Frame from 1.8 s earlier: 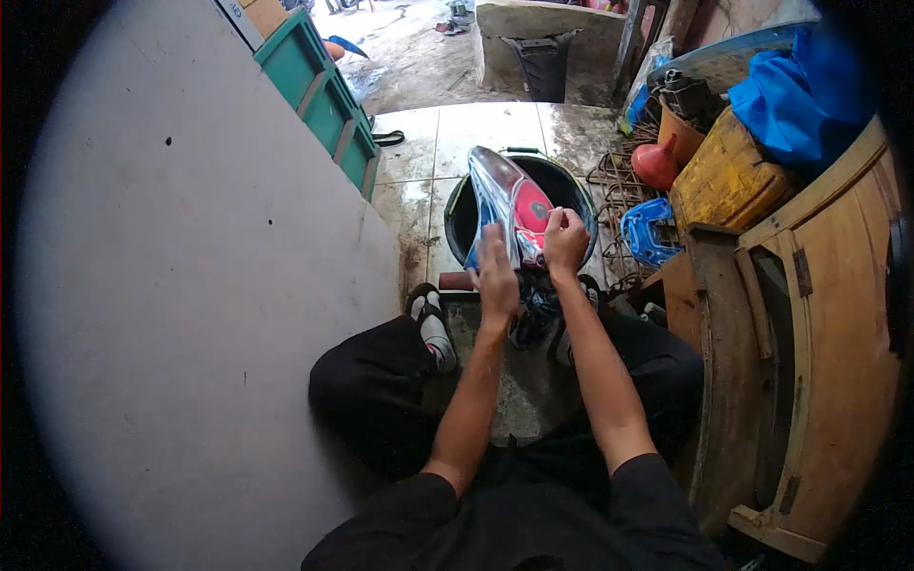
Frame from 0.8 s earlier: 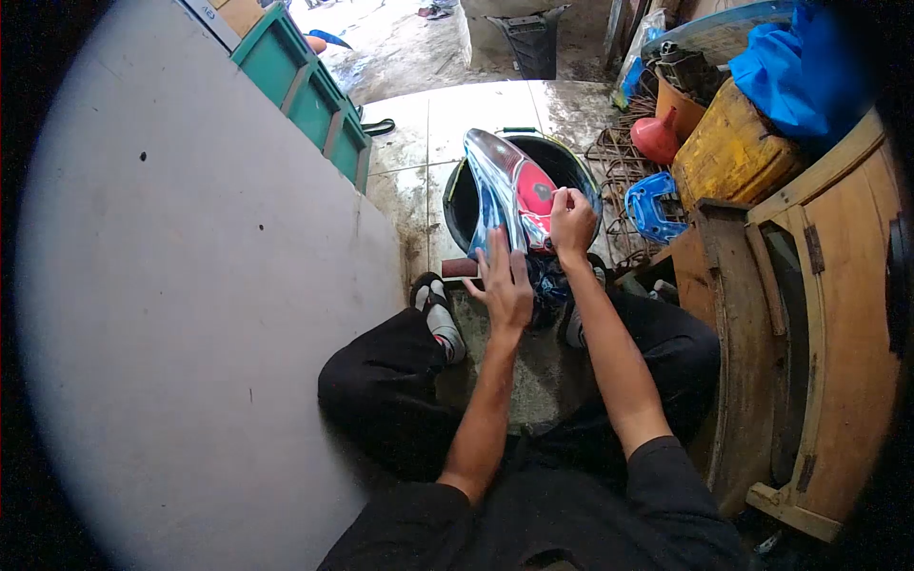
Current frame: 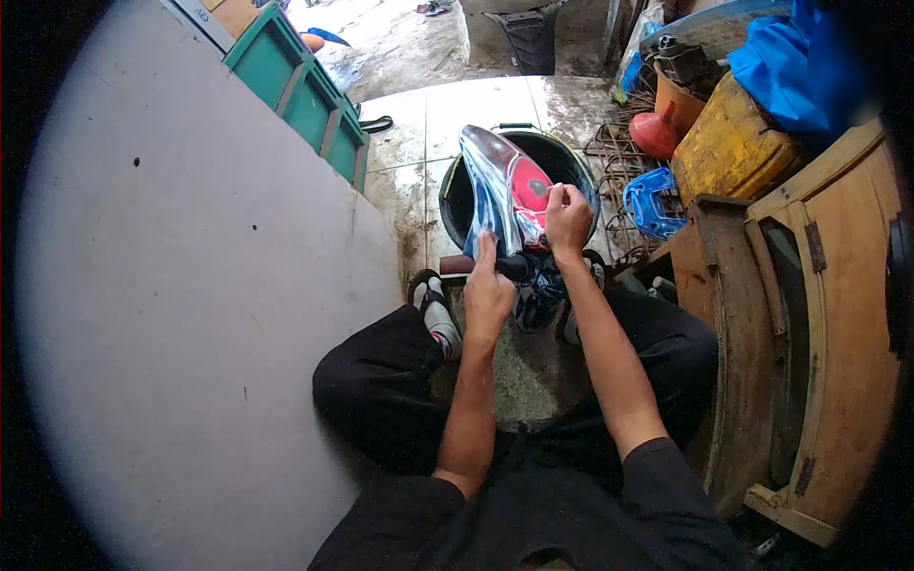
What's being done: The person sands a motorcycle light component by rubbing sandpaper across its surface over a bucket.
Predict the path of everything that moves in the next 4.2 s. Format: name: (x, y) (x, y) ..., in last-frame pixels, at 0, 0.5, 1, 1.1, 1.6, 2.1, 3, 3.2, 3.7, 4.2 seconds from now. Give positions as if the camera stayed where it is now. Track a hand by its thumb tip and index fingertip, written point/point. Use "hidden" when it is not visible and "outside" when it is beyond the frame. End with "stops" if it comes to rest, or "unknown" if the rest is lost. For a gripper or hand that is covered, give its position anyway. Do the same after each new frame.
folded piece of sandpaper: (486, 238) (476, 230) (485, 234) (470, 232) (484, 237) (473, 234) (472, 234) (490, 239) (464, 238) (493, 239)
left hand: (492, 274)/(483, 229) (488, 261)/(473, 219) (499, 271)/(483, 229) (484, 258)/(467, 220) (499, 269)/(479, 229) (488, 262)/(472, 226) (486, 266)/(469, 231) (504, 273)/(488, 233) (479, 263)/(461, 227) (509, 278)/(490, 232)

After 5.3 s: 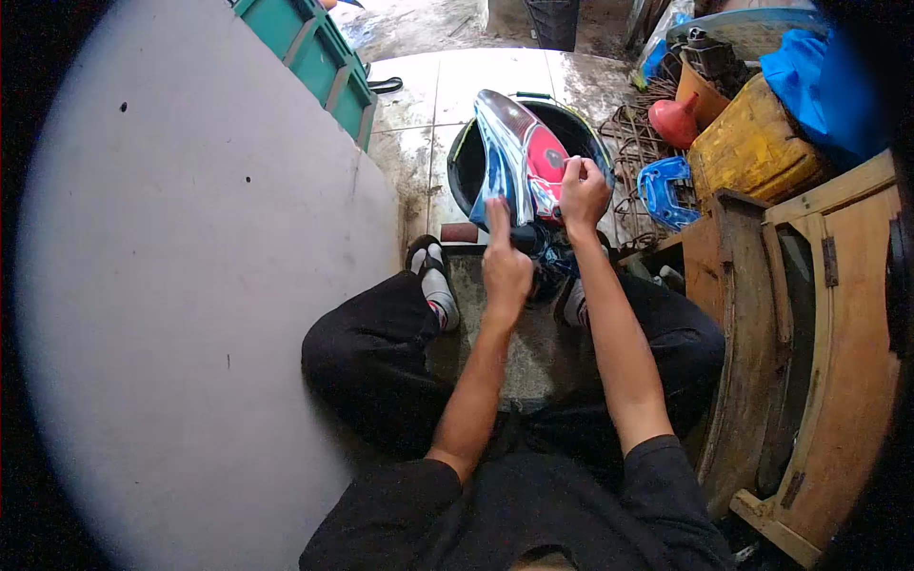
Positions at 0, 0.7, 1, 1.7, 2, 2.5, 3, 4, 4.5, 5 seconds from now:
folded piece of sandpaper: (496, 208) (494, 207) (504, 206) (516, 203) (511, 203) (477, 206) (503, 214) (477, 205) (501, 202) (475, 209)
left hand: (505, 251)/(491, 200) (506, 248)/(494, 198) (511, 249)/(501, 195) (508, 245)/(514, 192) (506, 240)/(508, 190) (496, 231)/(483, 189) (510, 245)/(509, 200) (490, 241)/(485, 192) (507, 245)/(507, 188) (489, 241)/(476, 195)

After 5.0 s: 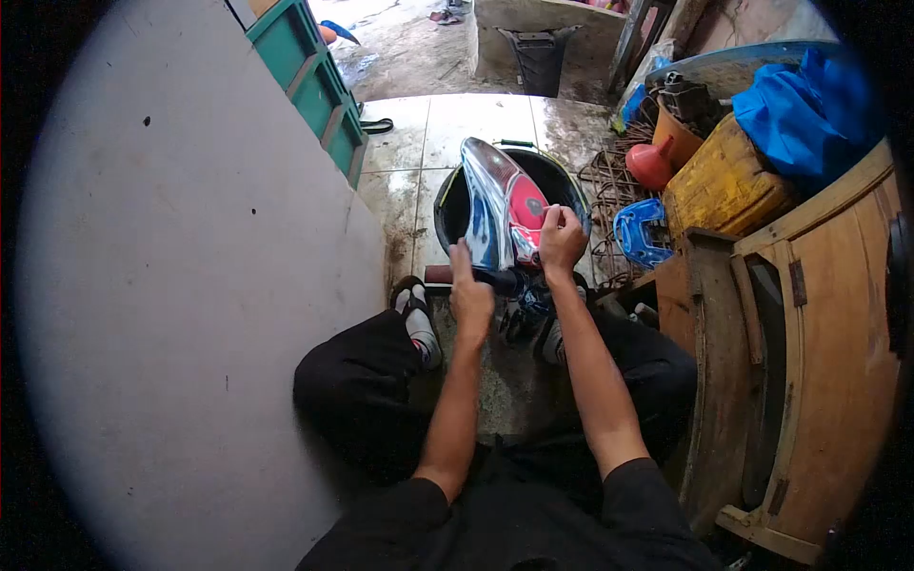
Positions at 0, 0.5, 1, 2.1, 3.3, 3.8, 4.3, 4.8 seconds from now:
folded piece of sandpaper: (460, 253) (463, 249) (496, 245) (482, 244) (468, 243) (487, 241) (466, 239) (477, 245)
left hand: (472, 283)/(461, 239) (473, 281)/(465, 235) (499, 287)/(502, 236) (489, 280)/(484, 233) (475, 273)/(466, 226) (490, 281)/(492, 228) (469, 269)/(470, 225) (481, 278)/(478, 235)

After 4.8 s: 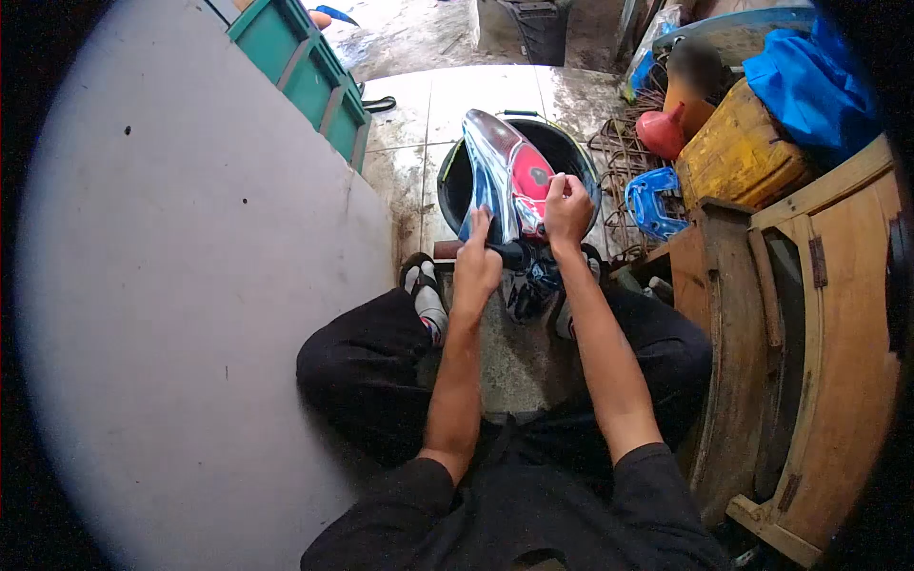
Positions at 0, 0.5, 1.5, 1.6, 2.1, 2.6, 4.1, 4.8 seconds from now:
folded piece of sandpaper: (480, 218) (470, 203) (475, 196) (468, 192) (476, 195) (476, 198) (477, 211) (480, 211)
left hand: (485, 253)/(481, 209) (472, 226)/(472, 200) (479, 213)/(476, 203) (476, 206)/(475, 197) (482, 212)/(478, 206) (482, 215)/(480, 209) (485, 238)/(475, 210) (489, 248)/(480, 207)

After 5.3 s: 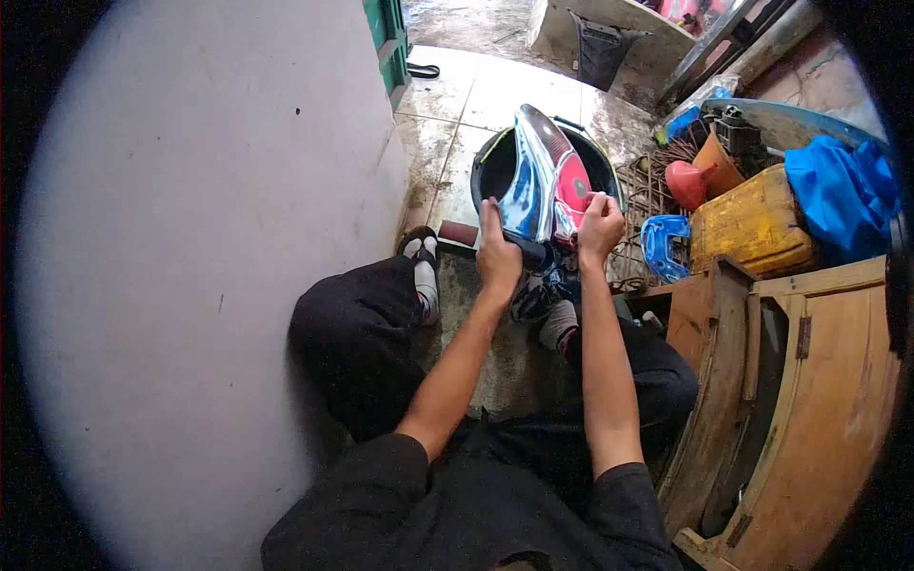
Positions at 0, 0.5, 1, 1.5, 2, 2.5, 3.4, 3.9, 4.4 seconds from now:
folded piece of sandpaper: (488, 210) (500, 209) (512, 212) (526, 216) (522, 216) (495, 206) (522, 208) (522, 208) (528, 150)
left hand: (504, 237)/(490, 198) (514, 239)/(503, 199) (520, 248)/(511, 202) (530, 255)/(527, 206) (528, 255)/(522, 208) (505, 242)/(498, 198) (519, 245)/(526, 199) (518, 228)/(520, 204) (530, 139)/(540, 140)

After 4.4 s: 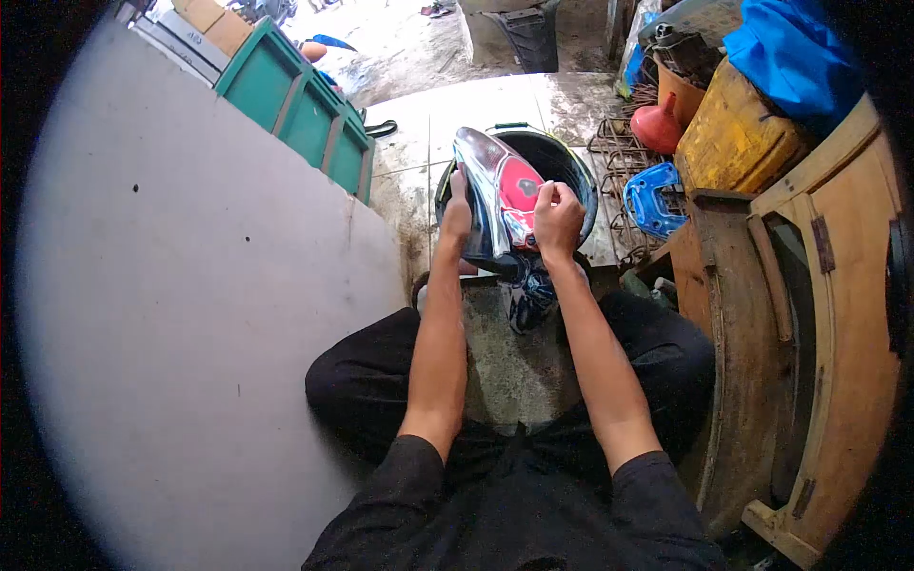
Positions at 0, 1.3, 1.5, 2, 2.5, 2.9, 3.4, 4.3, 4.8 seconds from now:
folded piece of sandpaper: (461, 176) (462, 219) (463, 217) hidden hidden hidden hidden hidden hidden
left hand: (452, 167)/(472, 159) (464, 216)/(461, 212) (466, 211)/(467, 200) (465, 192)/(481, 204) (499, 198)/(503, 211) (500, 206)/(505, 218) (475, 197)/(485, 199) (502, 211)/(484, 186) (490, 212)/(471, 203)
right hand: (551, 182)/(547, 191) (548, 188)/(562, 203) (550, 186)/(562, 203) (553, 187)/(564, 189) stops

